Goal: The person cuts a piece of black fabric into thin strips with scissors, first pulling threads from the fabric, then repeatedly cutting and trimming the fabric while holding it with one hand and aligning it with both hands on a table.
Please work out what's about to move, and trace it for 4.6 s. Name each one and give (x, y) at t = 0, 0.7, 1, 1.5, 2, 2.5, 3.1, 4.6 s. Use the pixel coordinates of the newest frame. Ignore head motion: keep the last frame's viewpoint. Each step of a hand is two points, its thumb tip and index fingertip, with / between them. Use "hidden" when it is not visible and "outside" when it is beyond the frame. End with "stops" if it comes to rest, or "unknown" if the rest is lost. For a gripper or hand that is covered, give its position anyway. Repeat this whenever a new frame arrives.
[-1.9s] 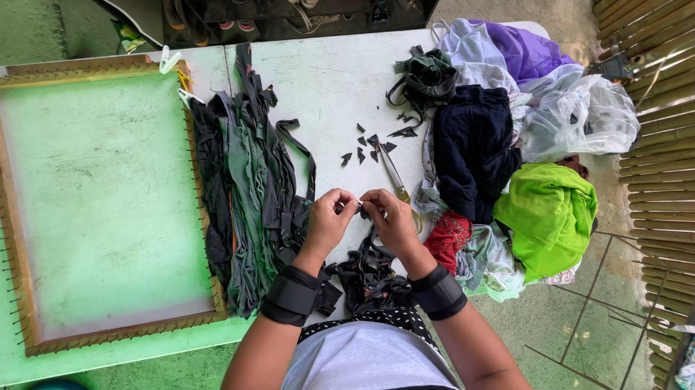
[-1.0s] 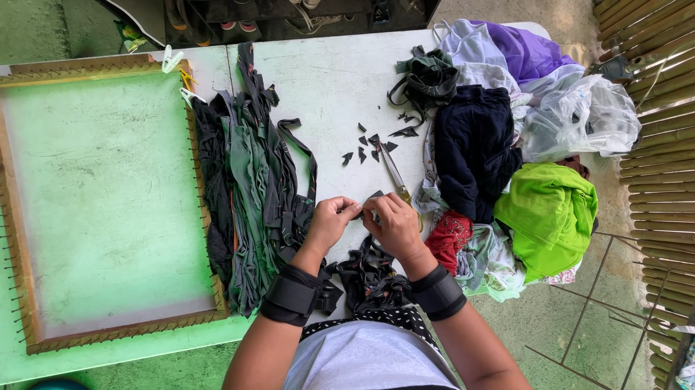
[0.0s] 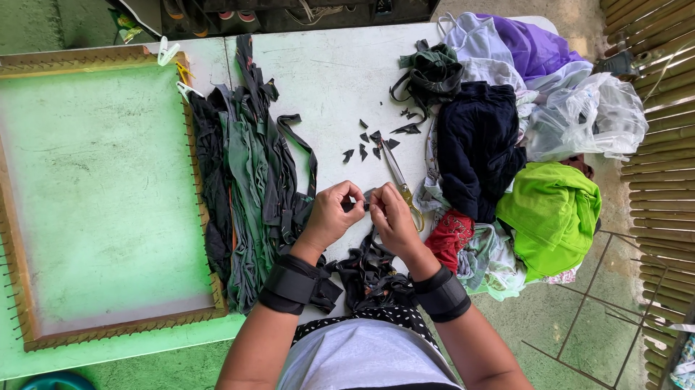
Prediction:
long black patterned fabric strip: (366, 205) (367, 218) (374, 220) (373, 229) (371, 228) (374, 235) (371, 222) (355, 206)
left hand: (362, 203)/(358, 201) (365, 214)/(364, 208) (365, 234)/(355, 237) (354, 243)/(337, 243) (361, 233)/(360, 238) (367, 249)/(358, 260) (365, 239)/(365, 247) (355, 201)/(365, 202)
right hand: (374, 207)/(376, 205) (372, 206)/(365, 218) (363, 237)/(368, 247) (367, 247)/(372, 244) (366, 240)/(376, 231) (371, 256)/(391, 253) (370, 243)/(372, 235) (363, 212)/(361, 210)

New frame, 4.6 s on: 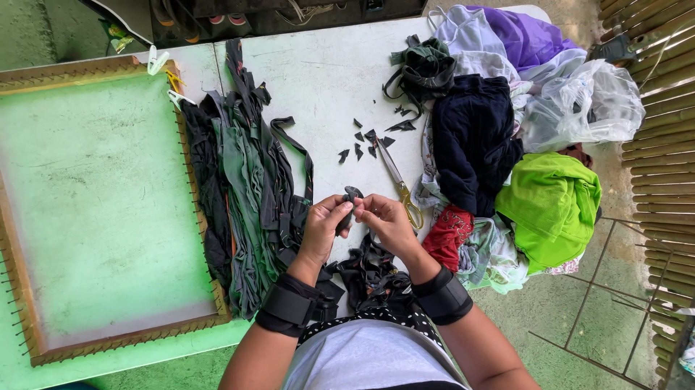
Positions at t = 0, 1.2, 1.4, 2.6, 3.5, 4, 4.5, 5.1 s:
long black patterned fabric strip: (350, 207) (354, 207) (356, 207) (361, 206) (360, 238) (364, 219) (359, 222) (361, 224)
left hand: (349, 203)/(359, 203) (349, 198)/(361, 198) (359, 202)/(368, 201) (359, 213)/(360, 217) (362, 229)/(356, 237) (361, 219)/(372, 237) (350, 218)/(356, 222) (363, 233)/(359, 251)
right hand: (358, 212)/(356, 211) (364, 211)/(366, 211) (367, 208)/(367, 206) (387, 209)/(391, 207) (355, 231)/(359, 237) (368, 224)/(376, 237) (363, 228)/(362, 224) (364, 235)/(376, 245)

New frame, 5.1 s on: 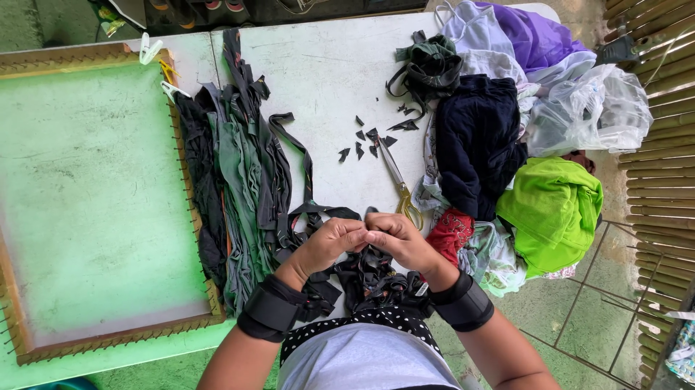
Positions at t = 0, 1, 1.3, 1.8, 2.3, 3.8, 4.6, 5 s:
gold-handled scissors: (397, 179) (397, 179) (397, 179) (398, 181) (401, 179) (367, 196) (381, 168) (371, 164)
long black patterned fabric strip: (364, 224) (365, 216) (365, 216) (351, 209) (349, 206) (356, 205) stops
left hand: (366, 234)/(360, 251) (362, 221)/(369, 238) (366, 228)/(366, 237) (326, 214)/(322, 212) (329, 195)/(328, 194) (353, 182)/(353, 180) (350, 215)/(357, 195) (361, 219)/(363, 190)
right hand: (367, 235)/(378, 245) (371, 221)/(371, 216) (367, 220)/(370, 218) (400, 215)/(406, 202) (406, 221)/(406, 192) (373, 235)/(372, 201) (365, 215)/(379, 175) (349, 217)/(377, 173)

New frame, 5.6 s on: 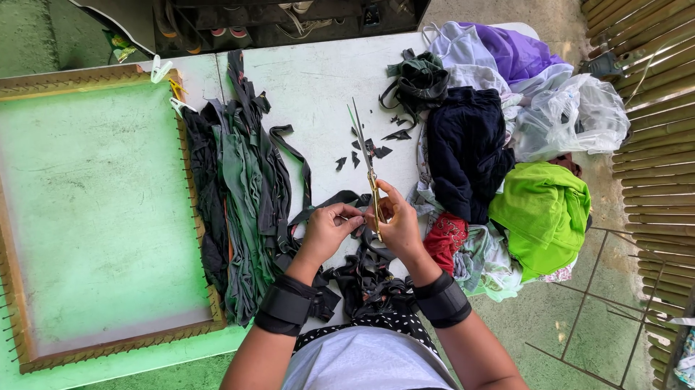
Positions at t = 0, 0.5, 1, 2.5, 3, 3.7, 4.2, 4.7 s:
gold-handled scissors: (370, 171) (381, 198) (366, 205) (390, 198) stops
long black patterned fabric strip: (359, 210) (358, 212) (361, 207) (357, 226) (350, 234) (354, 239) (330, 228) (320, 225)
left hand: (361, 220)/(362, 216) (349, 201)/(350, 198) (354, 194)/(354, 192) (356, 235)/(359, 230) (262, 237)/(258, 240) (330, 239)/(333, 237) (244, 232)/(255, 228) (265, 219)/(265, 207)
right hand: (366, 216)/(377, 180) (379, 238)/(384, 201) (375, 249)/(376, 213) (359, 240)/(357, 210) (457, 228)/(459, 228) (376, 237)/(379, 238) (416, 233)/(417, 229) (379, 263)/(377, 256)

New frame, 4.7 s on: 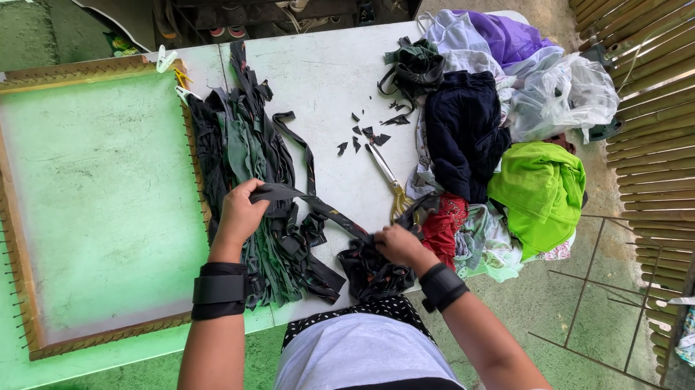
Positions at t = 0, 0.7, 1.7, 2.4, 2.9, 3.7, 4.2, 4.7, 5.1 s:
gold-handled scissors: (392, 180) (392, 180) (390, 177) (360, 179) (355, 170) (356, 171) (369, 128) (369, 119) (370, 168)
long black patterned fabric strip: (320, 207) (347, 221) (341, 185) (345, 183) (344, 183) (344, 184) (349, 187) (351, 183) (351, 180)
left hand: (266, 199)/(266, 188) (350, 199)/(351, 194) (337, 151)/(336, 147) (334, 147)/(336, 145) (334, 150)/(335, 151) (333, 147)/(337, 147) (355, 158)/(357, 154) (359, 162)/(356, 155) (335, 148)/(336, 144)
right hand: (378, 246)/(376, 239) (349, 213)/(354, 188) (386, 213)/(395, 191) (362, 221)/(364, 187) (356, 210)/(361, 174) (357, 209)/(362, 175) (360, 171)/(376, 136) (363, 159)/(376, 128) (373, 204)/(377, 173)

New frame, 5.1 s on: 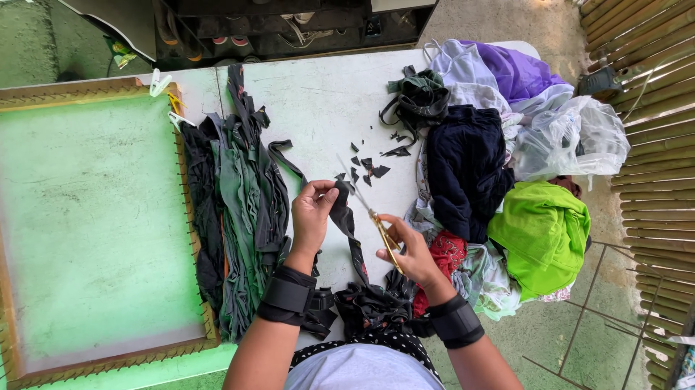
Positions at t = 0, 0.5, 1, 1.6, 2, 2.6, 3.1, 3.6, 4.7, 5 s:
gold-handled scissors: (372, 213) (363, 217) (361, 215) (393, 209) (395, 214) (388, 212) (388, 212) (388, 212) (391, 211) (395, 214)
narrow black fabric strip: (301, 177) (301, 177) (301, 177) (308, 183) (304, 184) (302, 196) (310, 216) (326, 241) (336, 237) (335, 233)
left hand: (337, 191)/(337, 185) (338, 194)/(338, 193) (337, 192)/(338, 192) (320, 202)/(312, 196) (308, 200)/(303, 202) (319, 223)/(313, 225) (313, 218)/(323, 227) (320, 209)/(322, 203) (339, 216)/(325, 218) (342, 212)/(333, 211)
right hand: (375, 251)/(380, 216) (365, 258)/(372, 221) (366, 256)/(371, 219) (387, 241)/(398, 218) (395, 251)/(402, 222) (348, 233)/(349, 215) (326, 247)/(322, 242) (349, 265)/(346, 255) (386, 222)/(392, 218) (395, 247)/(404, 236)

